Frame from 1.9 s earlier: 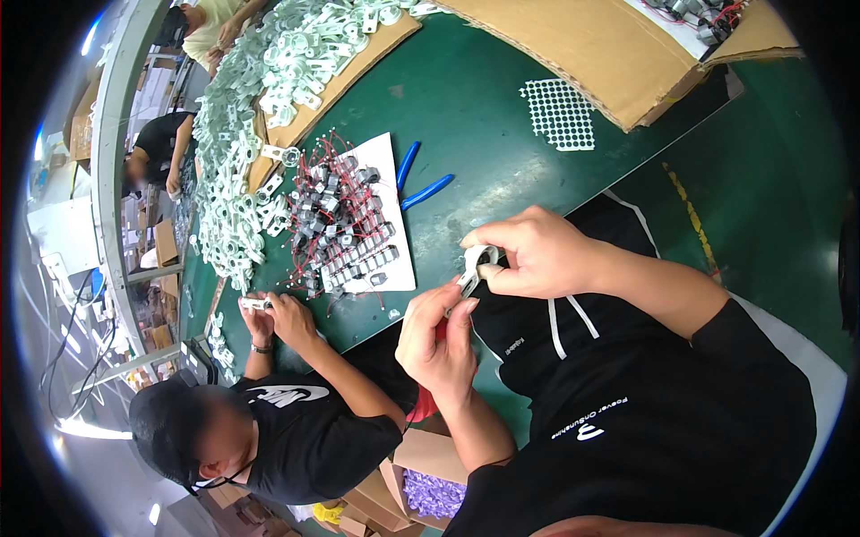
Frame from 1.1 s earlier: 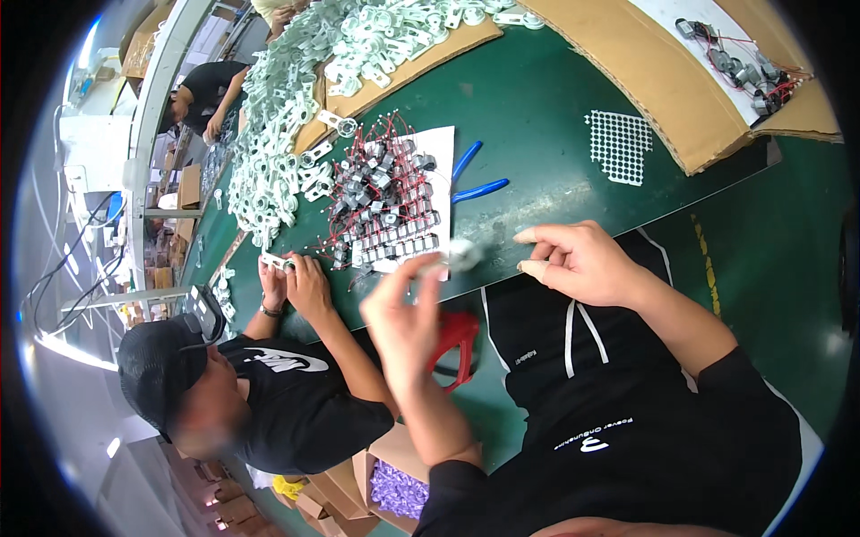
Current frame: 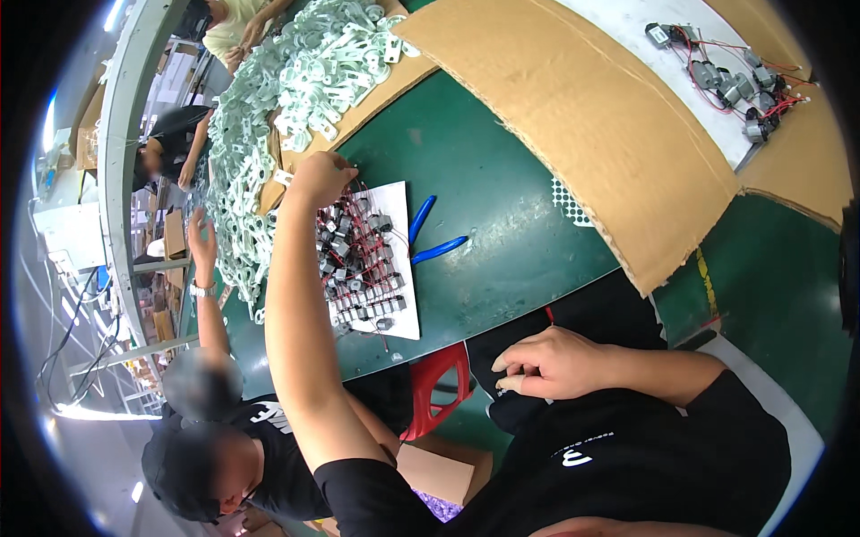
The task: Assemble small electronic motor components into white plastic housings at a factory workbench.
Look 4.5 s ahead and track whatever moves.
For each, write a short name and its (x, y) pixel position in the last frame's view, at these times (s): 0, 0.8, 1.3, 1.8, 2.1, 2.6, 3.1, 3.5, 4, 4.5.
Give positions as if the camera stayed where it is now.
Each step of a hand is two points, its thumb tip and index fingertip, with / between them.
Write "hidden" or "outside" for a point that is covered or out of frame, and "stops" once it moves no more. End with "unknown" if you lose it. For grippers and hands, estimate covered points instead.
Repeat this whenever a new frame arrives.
white plastic housing: hidden hidden hidden hidden hidden hidden (284, 83) (484, 260) (509, 279) (502, 267)
small gray motor with red and black wires: (356, 185) (353, 177) (496, 218) (529, 216) (556, 216) hidden hidden hidden hidden hidden
small gray motor with red and black wires: hidden (348, 183) (487, 230) (508, 236) (470, 242) stops
left hand: (356, 172)/(346, 175) (344, 168)/(336, 167) (475, 212)/(471, 198) (459, 237)/(448, 226) (424, 173)/(394, 153) (334, 84)/(294, 72) (296, 86)/(284, 93) (482, 277)/(474, 260) (502, 293)/(486, 267) (494, 284)/(484, 272)
right hand: (509, 387)/(505, 371) (517, 378)/(512, 362) (529, 241)/(517, 205) (543, 219)/(552, 221) (566, 207)/(571, 208) (562, 228)/(563, 217) (556, 261)/(553, 247) (550, 251)/(545, 240) (535, 275)/(529, 272) (525, 258)/(518, 254)

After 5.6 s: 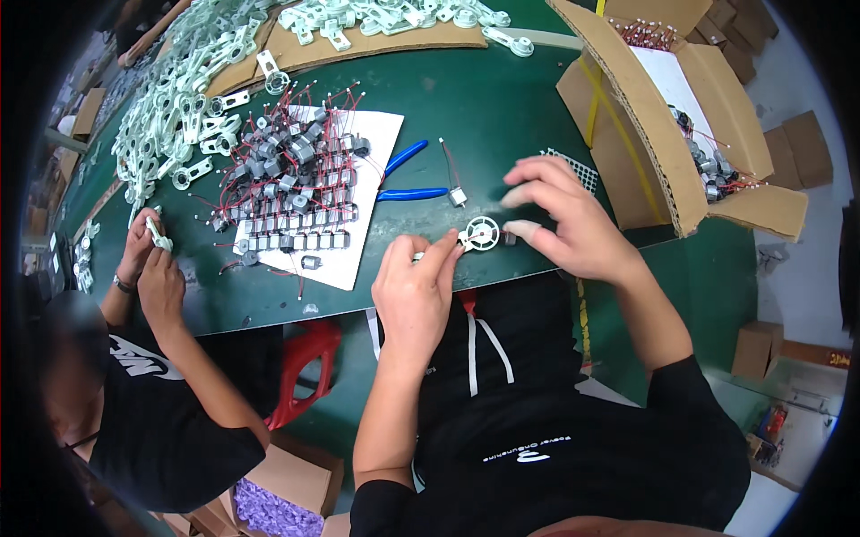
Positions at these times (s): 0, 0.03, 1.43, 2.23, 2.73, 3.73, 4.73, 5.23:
small gray motor with red and black wires: (511, 239) (511, 239) (491, 232) (488, 229) (486, 235) hidden (484, 234) (486, 233)
right hand: (514, 235)/(512, 212) (523, 234)/(521, 208) (501, 232)/(504, 211) (488, 245)/(495, 223) (486, 250)/(494, 226) (493, 238)/(485, 218) (502, 224)/(504, 190) (483, 229)/(498, 222)

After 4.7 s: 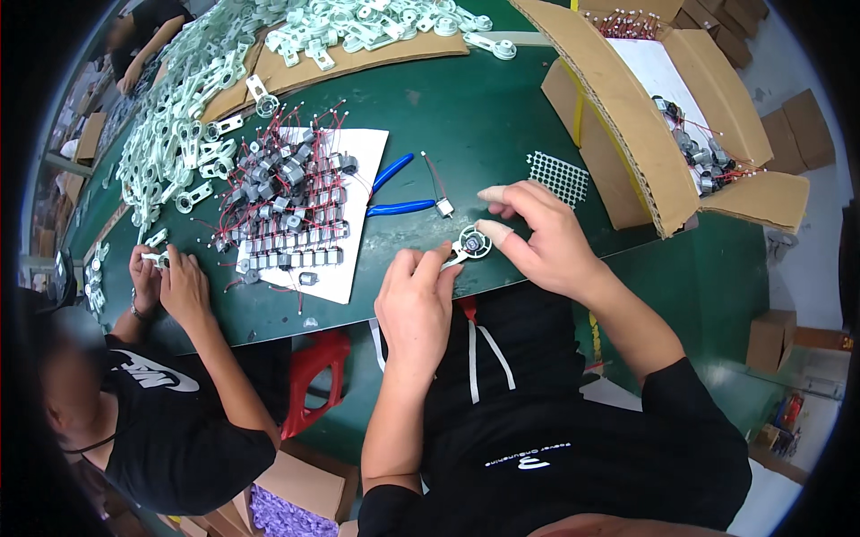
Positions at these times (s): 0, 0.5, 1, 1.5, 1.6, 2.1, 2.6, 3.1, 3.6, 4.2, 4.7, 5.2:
white plastic housing: (468, 246) (470, 244) (484, 265) (498, 283) (500, 285) (506, 292) (495, 287) (232, 179) hidden hidden hidden hidden
white plastic housing: hidden hidden hidden hidden hidden hidden hidden hidden (377, 315) (478, 366) (483, 371) (437, 337)
small gray motor with red and black wires: (473, 243) (475, 242) hidden hidden hidden hidden (502, 284) hidden hidden hidden hidden hidden
left hand: (456, 269)/(449, 248) (460, 268)/(452, 245) (473, 287)/(462, 262) (481, 308)/(474, 279) (480, 310)/(475, 279) (481, 316)/(483, 285) (473, 314)/(477, 283) (253, 217)/(192, 196) (375, 291)/(369, 282) (496, 310)/(496, 296) (486, 307)/(504, 303) (468, 331)/(443, 309)
right hand: (490, 232)/(489, 198) (472, 238)/(488, 230) (491, 256)/(500, 251) (508, 274)/(507, 262) (504, 278)/(499, 266) (504, 287)/(497, 276) (501, 294)/(497, 265) (507, 305)/(504, 248) (624, 256)/(479, 240) (594, 303)/(454, 296) (602, 315)/(454, 303) (475, 187)/(473, 176)

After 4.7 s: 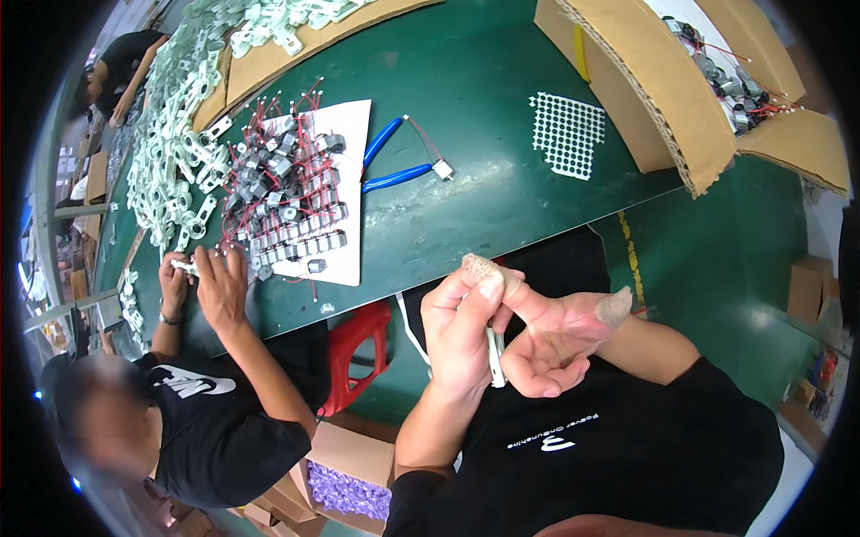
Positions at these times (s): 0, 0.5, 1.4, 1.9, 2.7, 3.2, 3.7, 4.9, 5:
white plastic housing: (494, 352) (452, 312) (427, 251) (459, 201) (467, 214) (467, 210) (465, 212) (478, 207) (488, 209)
left hand: (492, 282)/(514, 273) (484, 303)/(455, 281) (440, 242)/(405, 195) (474, 219)/(464, 168) (466, 231)/(452, 201) (466, 228)/(453, 199) (465, 229)/(451, 200) (470, 234)/(458, 204) (483, 237)/(475, 204)
right hand: (621, 289)/(462, 276) (470, 146)/(467, 133) (530, 196)/(531, 183) (538, 208)/(540, 192) (493, 205)/(488, 189) (495, 204)/(490, 188) (490, 208)/(490, 195) (524, 181)/(523, 169) (518, 190)/(519, 175)

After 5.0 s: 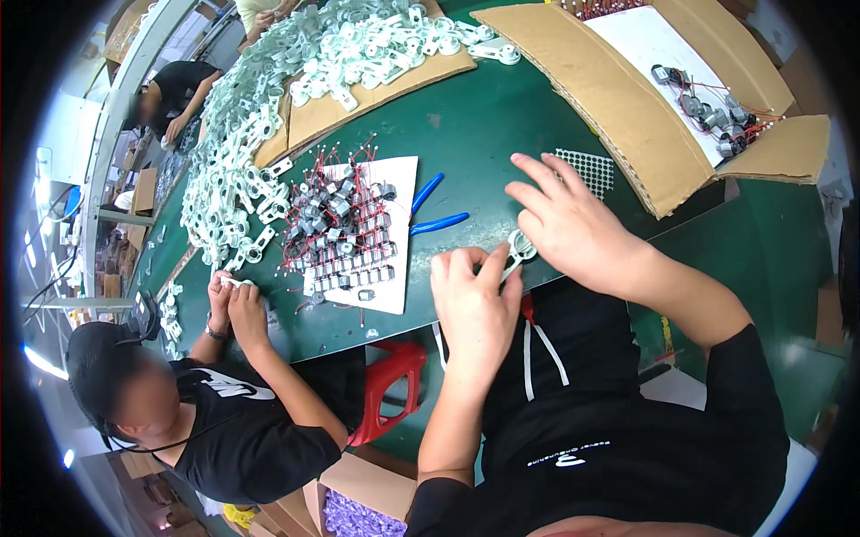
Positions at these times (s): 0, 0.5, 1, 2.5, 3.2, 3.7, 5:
white plastic housing: (517, 250) (513, 250) (508, 244) (463, 255) (453, 256) (439, 272) (468, 297)
small gray motor with red and black wires: hidden (527, 251) (520, 259) (477, 261) (476, 269) (465, 278) (487, 292)
left hand: (513, 274)/(506, 246) (512, 262)/(505, 239) (507, 274)/(503, 249) (462, 276)/(455, 252) (450, 284)/(447, 257) (435, 297)/(431, 273) (469, 314)/(461, 287)
right hand: (542, 233)/(544, 221) (537, 254)/(532, 233) (535, 268)/(533, 250) (490, 267)/(495, 254) (502, 269)/(491, 236) (474, 287)/(478, 272) (484, 309)/(482, 290)

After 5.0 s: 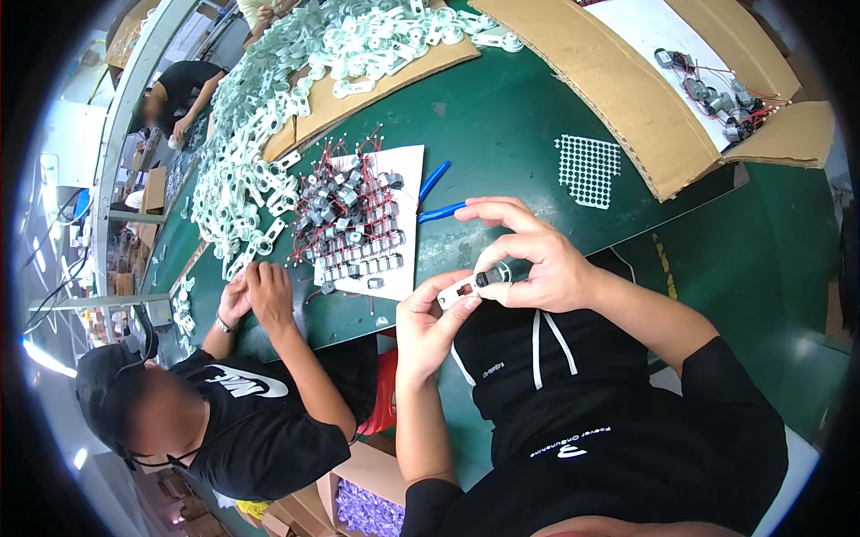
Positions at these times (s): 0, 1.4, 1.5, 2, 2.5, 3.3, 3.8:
white plastic housing: (476, 283) (480, 256) (480, 257) (474, 257) (484, 264) (506, 284) (495, 332)
small gray motor with red and black wires: (492, 277) (493, 246) (493, 248) (488, 248) (495, 258) hidden hidden
left hand: (477, 300)/(469, 273) (487, 274)/(471, 253) (490, 275)/(474, 254) (479, 273)/(470, 258) (477, 281)/(470, 263) (500, 296)/(496, 277) (494, 351)/(470, 326)
right hand: (492, 295)/(488, 276) (500, 256)/(505, 244) (500, 256)/(505, 245) (499, 251)/(503, 238) (493, 278)/(480, 242) (517, 278)/(502, 268) (507, 327)/(492, 316)

